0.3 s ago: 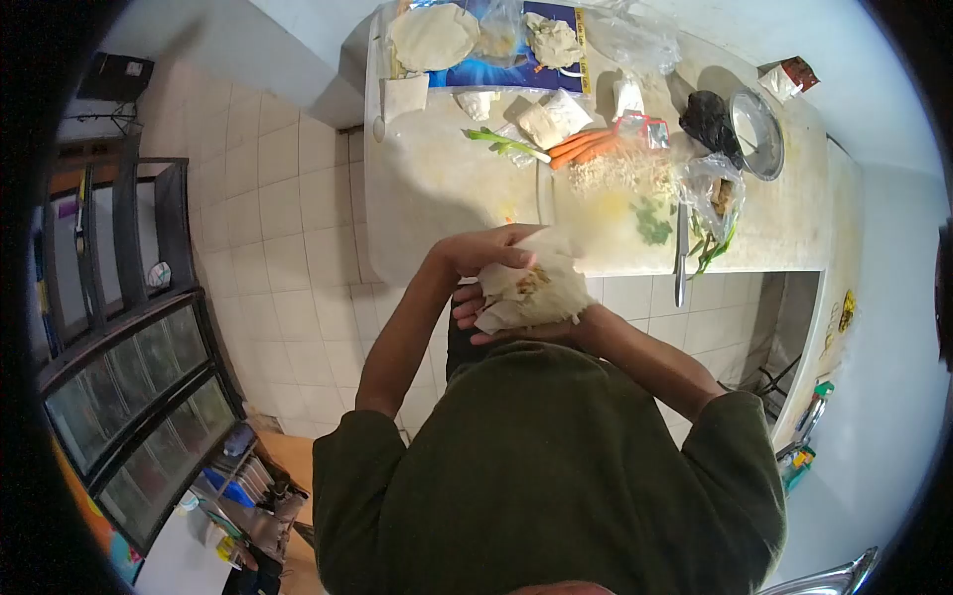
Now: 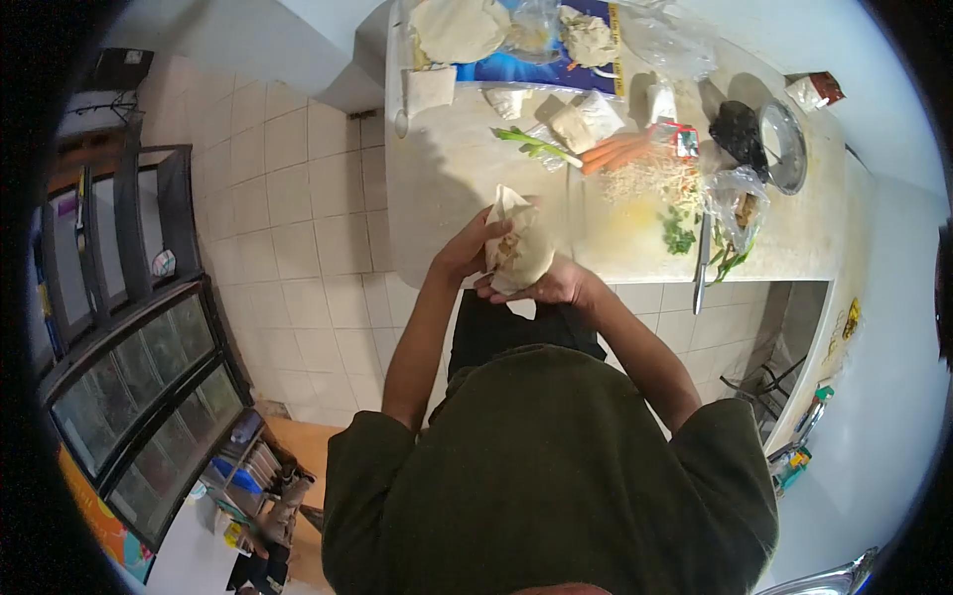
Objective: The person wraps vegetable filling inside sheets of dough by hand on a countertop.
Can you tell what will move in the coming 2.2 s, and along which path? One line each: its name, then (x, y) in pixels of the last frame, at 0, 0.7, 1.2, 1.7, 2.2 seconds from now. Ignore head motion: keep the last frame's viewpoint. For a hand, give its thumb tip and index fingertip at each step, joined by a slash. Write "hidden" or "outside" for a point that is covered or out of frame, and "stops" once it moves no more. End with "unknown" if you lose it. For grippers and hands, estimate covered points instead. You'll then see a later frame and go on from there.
dough wrapper with vegetable filling: (518, 244) (480, 209) (475, 209) (471, 220) (479, 225)
left hand: (511, 223)/(535, 207) (473, 207)/(458, 185) (466, 223)/(450, 199) (481, 269)/(485, 259) (469, 198)/(462, 185)
right hand: (515, 236)/(485, 263) (491, 217)/(487, 229) (487, 225)/(513, 217) (508, 216)/(528, 214) (499, 199)/(511, 188)

